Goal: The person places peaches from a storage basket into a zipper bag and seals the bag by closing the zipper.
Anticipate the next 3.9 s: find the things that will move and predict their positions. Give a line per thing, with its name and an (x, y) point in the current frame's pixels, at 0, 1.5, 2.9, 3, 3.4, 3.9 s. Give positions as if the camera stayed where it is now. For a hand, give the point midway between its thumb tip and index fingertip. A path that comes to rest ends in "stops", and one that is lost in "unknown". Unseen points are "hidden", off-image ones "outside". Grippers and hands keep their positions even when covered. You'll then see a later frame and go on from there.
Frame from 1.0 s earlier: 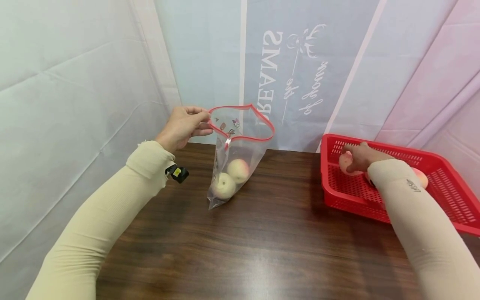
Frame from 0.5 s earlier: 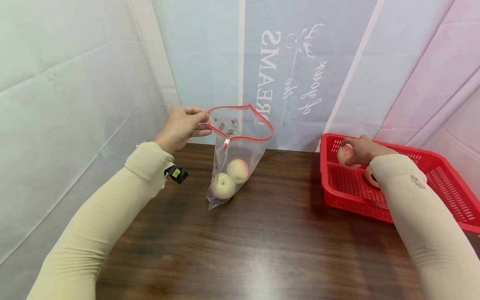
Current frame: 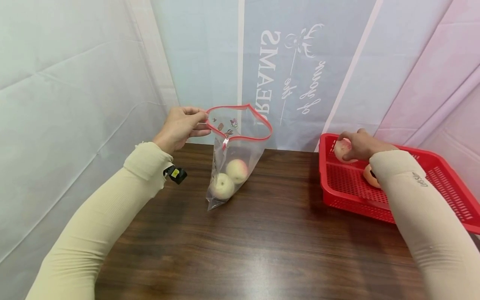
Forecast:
pink and cream peach: (345, 150) (329, 133) (318, 122) (317, 121) (311, 120) hidden
right hand: (347, 150) (331, 133) (319, 121) (318, 120) (313, 117) unknown

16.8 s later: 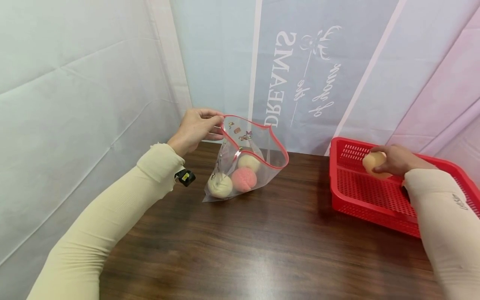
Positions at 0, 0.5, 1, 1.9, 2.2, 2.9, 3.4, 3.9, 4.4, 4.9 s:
yellow peach with pink tip: (377, 164) (370, 158) (365, 153) (345, 144) (337, 142) (326, 136) (320, 132) (313, 130) (305, 129) (292, 129)
right hand: (381, 163) (374, 156) (369, 151) (349, 142) (342, 141) (328, 136) (323, 132) (316, 132) (308, 131) (295, 132)

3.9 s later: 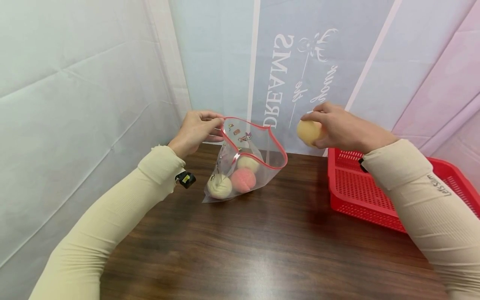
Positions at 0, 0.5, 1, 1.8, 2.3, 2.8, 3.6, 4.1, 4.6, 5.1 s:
yellow peach with pink tip: (311, 131) (303, 130) (290, 129) (275, 138) (269, 145) (259, 181) stops
right hand: (314, 132) (306, 131) (293, 132) (279, 143) (274, 142) (285, 139) (313, 147) (341, 147) (350, 150) (358, 153)

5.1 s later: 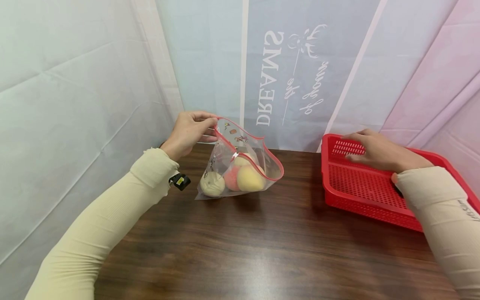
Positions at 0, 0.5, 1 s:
right hand: (350, 148) (364, 150) (376, 152)

